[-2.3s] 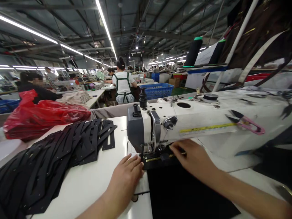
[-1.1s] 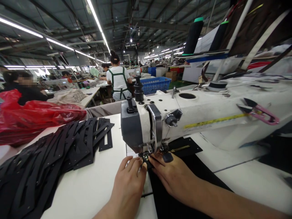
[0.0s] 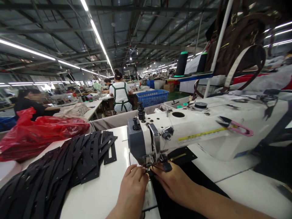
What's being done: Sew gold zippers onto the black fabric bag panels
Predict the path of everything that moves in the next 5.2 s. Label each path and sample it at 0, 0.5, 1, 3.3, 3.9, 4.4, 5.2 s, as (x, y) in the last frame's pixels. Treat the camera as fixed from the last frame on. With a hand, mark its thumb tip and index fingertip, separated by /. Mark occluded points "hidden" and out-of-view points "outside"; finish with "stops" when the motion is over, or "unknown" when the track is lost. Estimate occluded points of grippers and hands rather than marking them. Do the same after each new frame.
black fabric panel with gold zipper: (180, 187) (179, 184) (180, 184) (183, 196) (178, 197) (181, 203) (182, 215)
left hand: (146, 174)/(149, 177) (147, 174)/(149, 178) (145, 173)/(148, 178) outside (149, 192)/(153, 195) (151, 197)/(154, 202) (148, 192)/(155, 180)
right hand: (158, 174)/(151, 176) (157, 174)/(151, 176) (156, 172)/(150, 175) (173, 153)/(172, 151) (179, 167)/(170, 161) (180, 150)/(180, 162) (165, 184)/(154, 175)

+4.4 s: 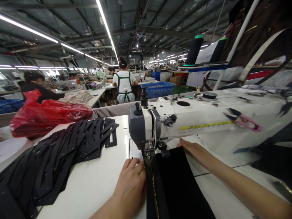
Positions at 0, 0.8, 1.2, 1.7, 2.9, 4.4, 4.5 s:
black fabric panel with gold zipper: (173, 186) (173, 195) (177, 198) (178, 197) (178, 182) (170, 160) (170, 160)
left hand: (146, 178)/(149, 182) (143, 174)/(151, 165) (144, 172)/(152, 167) (144, 170)/(152, 165) (154, 202)/(158, 184) (146, 169)/(151, 167) (146, 169)/(151, 167)
right hand: (179, 140)/(177, 151) (160, 169)/(151, 160) (161, 167)/(152, 159) (159, 164)/(151, 159) unknown

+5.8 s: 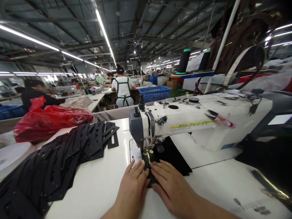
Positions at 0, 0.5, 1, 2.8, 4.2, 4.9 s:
black fabric panel with gold zipper: (167, 158) (165, 155) (165, 149) (164, 150) hidden hidden
left hand: (145, 177)/(151, 170) (145, 172)/(151, 167) (144, 164)/(148, 161) (144, 156)/(146, 159) unknown
right hand: (156, 181)/(148, 170) (156, 176)/(148, 168) (153, 163)/(146, 158) (149, 158)/(149, 159) unknown

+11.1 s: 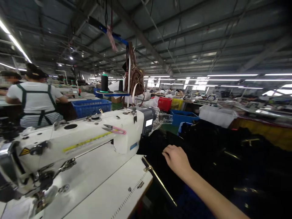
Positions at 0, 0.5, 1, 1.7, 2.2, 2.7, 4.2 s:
black fabric panel with gold zipper: (171, 167) (141, 195) outside outside outside outside outside

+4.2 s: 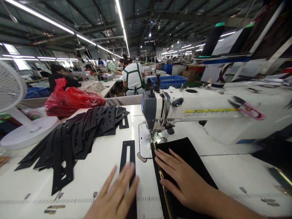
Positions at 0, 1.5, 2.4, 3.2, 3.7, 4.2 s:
black fabric panel with gold zipper: (182, 179) (179, 166) (181, 165) (179, 158) (176, 149) (176, 147)
black slotted zipper facing strip: (127, 173) (168, 152) (178, 151) (165, 142) (159, 133) (159, 131)
left hand: (126, 212)/(136, 181) (152, 164)/(156, 161) (153, 163)/(156, 158) (154, 152)/(157, 150) (154, 147)/(157, 145) (154, 146)/(156, 144)
right hand: (164, 178)/(155, 159) (166, 165)/(156, 148) (164, 163)/(157, 147) (169, 161)/(156, 144) (168, 154)/(154, 140) (167, 152)/(154, 140)

